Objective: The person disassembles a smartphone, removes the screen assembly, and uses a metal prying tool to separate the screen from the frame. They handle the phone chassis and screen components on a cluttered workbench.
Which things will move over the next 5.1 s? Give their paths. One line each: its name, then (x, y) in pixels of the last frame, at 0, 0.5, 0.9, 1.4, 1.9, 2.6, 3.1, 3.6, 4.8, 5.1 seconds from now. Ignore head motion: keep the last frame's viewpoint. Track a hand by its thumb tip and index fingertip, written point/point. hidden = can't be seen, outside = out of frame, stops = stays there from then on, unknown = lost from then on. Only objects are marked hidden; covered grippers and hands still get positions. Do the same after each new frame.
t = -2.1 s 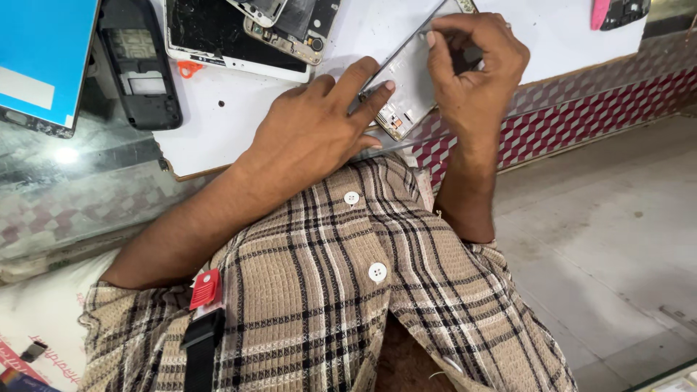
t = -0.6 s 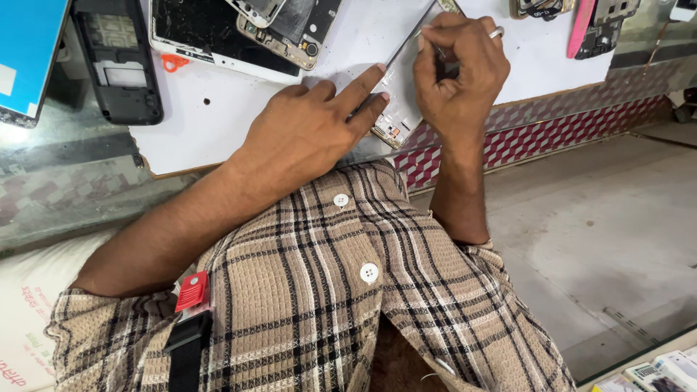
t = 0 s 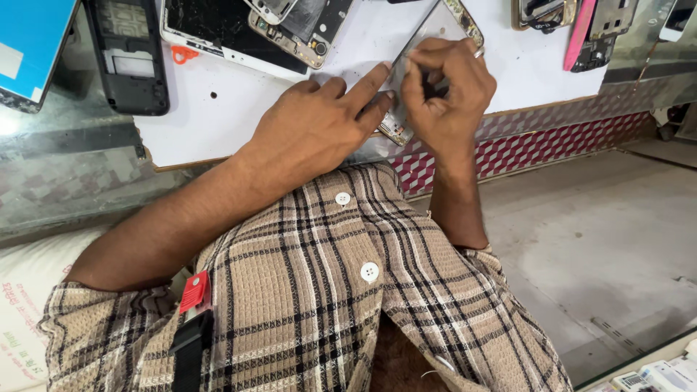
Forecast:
thin metal prying tool: (427, 74) (456, 42) (457, 43) (472, 16) (445, 41) (445, 46) (411, 81) (473, 36) (503, 44) (501, 44)
left hand: (354, 119)/(377, 93) (354, 119)/(377, 90) (353, 117)/(377, 89) (351, 113)/(383, 87) (357, 117)/(360, 102) (354, 116)/(356, 103) (354, 113)/(356, 99) (349, 109)/(367, 82) (400, 153)/(383, 20) (378, 123)/(385, 23)
right hand: (412, 62)/(418, 58) (431, 21)/(439, 20) (433, 30)/(442, 31) (447, 6)/(458, 4) (418, 36)/(427, 31) (411, 35)/(421, 32) (397, 64)/(407, 62) (463, 37)/(472, 35) (503, 50)/(525, 33) (502, 47)/(511, 35)

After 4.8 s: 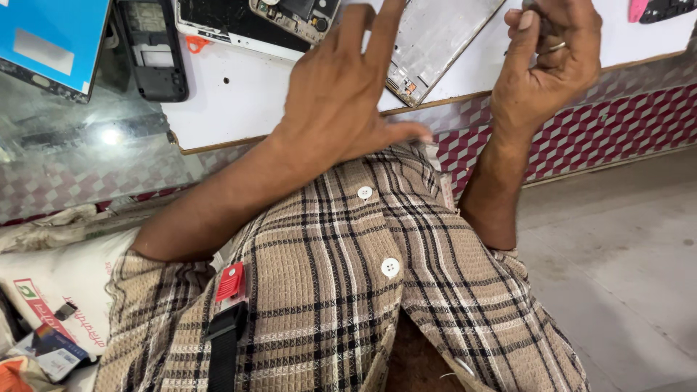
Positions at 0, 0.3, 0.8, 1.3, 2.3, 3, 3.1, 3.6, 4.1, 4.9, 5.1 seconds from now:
silver phone chassis: (441, 35) (438, 34) (419, 36) (411, 56) (420, 72) (417, 71) (416, 70) (422, 66) (415, 63) (426, 65) (429, 62)
thin metal prying tool: (534, 9) (532, 9) (452, 25) (433, 34) (408, 38) (413, 35) (410, 35) (413, 36) (414, 24) (412, 40) (412, 35)
left hand: (420, 136)/outside (396, 106)/outside (369, 92)/outside (363, 90)/outside (384, 100)/outside (381, 104)/outside (382, 104)/(367, 1) (381, 102)/outside (382, 105)/outside (386, 101)/outside (384, 102)/outside
right hand: (533, 15)/outside (534, 12)/outside (452, 29)/outside (421, 31)/(415, 23) (393, 40)/(396, 29) (397, 35)/(401, 27) (396, 38)/(400, 29) (397, 33)/(399, 27) (398, 22)/(402, 20) (390, 34)/(397, 28) (390, 32)/(394, 26)

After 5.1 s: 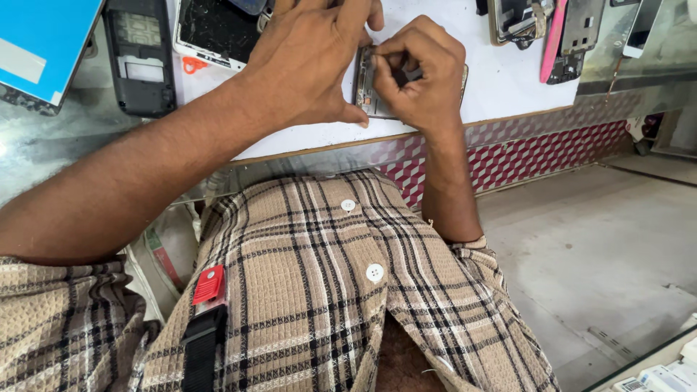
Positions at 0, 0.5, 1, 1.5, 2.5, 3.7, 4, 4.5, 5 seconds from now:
silver phone chassis: (411, 86) (411, 85) (366, 91) (361, 69) (418, 72) (404, 69) (415, 68) (408, 72) (410, 72)
thin metal prying tool: (394, 61) (397, 61) (323, 70) (308, 64) (417, 52) (431, 63) (451, 54) (461, 27) (450, 38)
left hand: (363, 117)/(369, 18) (362, 114)/(369, 18) (311, 135)/(289, 44) (310, 124)/(280, 28) (365, 123)/(380, 7) (379, 80)/(433, 10) (352, 98)/(407, 21) (346, 108)/(404, 32) (351, 109)/(385, 61)
right hand: (374, 55)/(380, 50) (377, 57)/(382, 50) (311, 76)/(318, 66) (300, 71)/(310, 55) (408, 52)/(409, 42) (426, 58)/(433, 53) (446, 52)/(450, 49) (457, 24)/(463, 24) (461, 10)/(469, 19)

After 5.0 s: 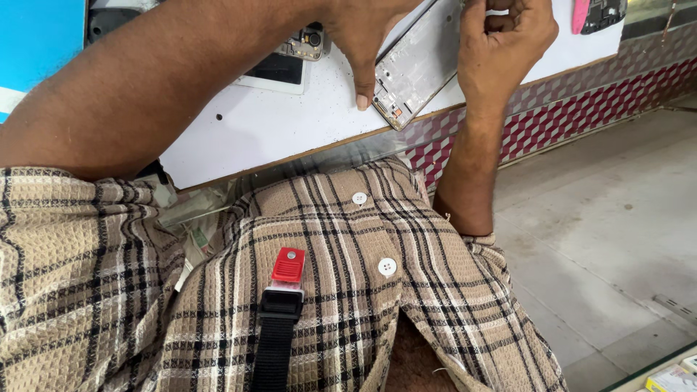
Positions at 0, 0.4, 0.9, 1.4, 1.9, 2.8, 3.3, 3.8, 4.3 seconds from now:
thin metal prying tool: (464, 19) (455, 31) (420, 73) (436, 56) (397, 106) (407, 74) (406, 75) (432, 68) (503, 83)
left hand: (365, 105)/(401, 50) (362, 105)/(411, 42) (360, 105)/(407, 44) (362, 106)/(405, 42) (364, 105)/(403, 40) (357, 103)/(384, 33) (358, 104)/(378, 36) (353, 108)/(381, 31) (368, 87)/(375, 35)
right hand: outside (439, 25)/(451, 23) (400, 55)/(411, 56) (404, 50)/(416, 50) (383, 83)/(394, 84) (392, 74)/(397, 67) (387, 73)/(392, 64) (412, 58)/(418, 53) (501, 79)/(506, 76)

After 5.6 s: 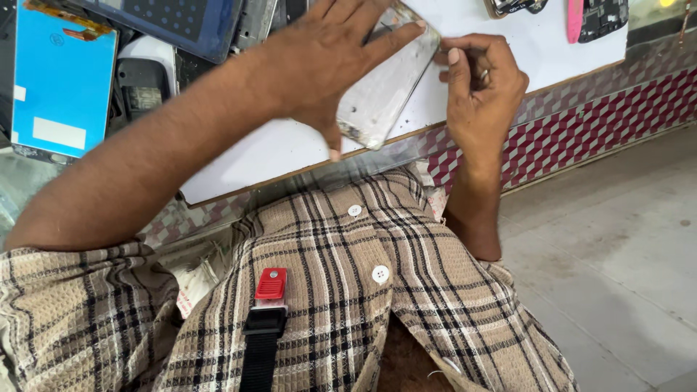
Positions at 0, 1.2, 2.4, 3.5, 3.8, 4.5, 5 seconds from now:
silver phone chassis: (383, 74) (405, 76) (409, 73) (420, 83) stops
thin metal prying tool: (462, 52) (521, 54) (463, 52) (389, 68) (392, 58) (401, 54) (403, 49)
left hand: (331, 154)/(417, 24) (339, 154)/(351, 96) (351, 109)/(365, 19) (363, 154)/(355, 92) (354, 148)/(348, 89) (353, 165)/(352, 93) (352, 169)/(356, 88)
right hand: (455, 41)/(455, 38) (518, 46)/(521, 42) (461, 48)/(462, 42) (376, 64)/(382, 57) (383, 56)/(386, 50) (385, 51)/(392, 46) (389, 45)/(396, 42)

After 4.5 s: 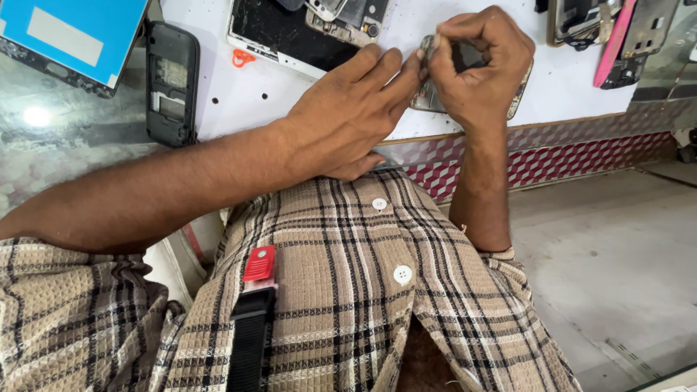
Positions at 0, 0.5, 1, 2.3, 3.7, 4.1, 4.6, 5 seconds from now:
silver phone chassis: (470, 78) (470, 79) (463, 82) (473, 80) (482, 63) (480, 69) (480, 75) (481, 75)
thin metal prying tool: (455, 46) (459, 41) (452, 47) (464, 65) (454, 48) stops
left hand: (370, 151)/(393, 74) (369, 155)/(401, 69) (363, 156)/(398, 69) (374, 155)/(415, 67) (378, 152)/(403, 67) (372, 153)/(408, 64) stops
right hand: (438, 38)/(450, 35) (444, 33)/(455, 32) (435, 38)/(447, 37) (457, 64)/(467, 44) (436, 41)/(446, 37) stops

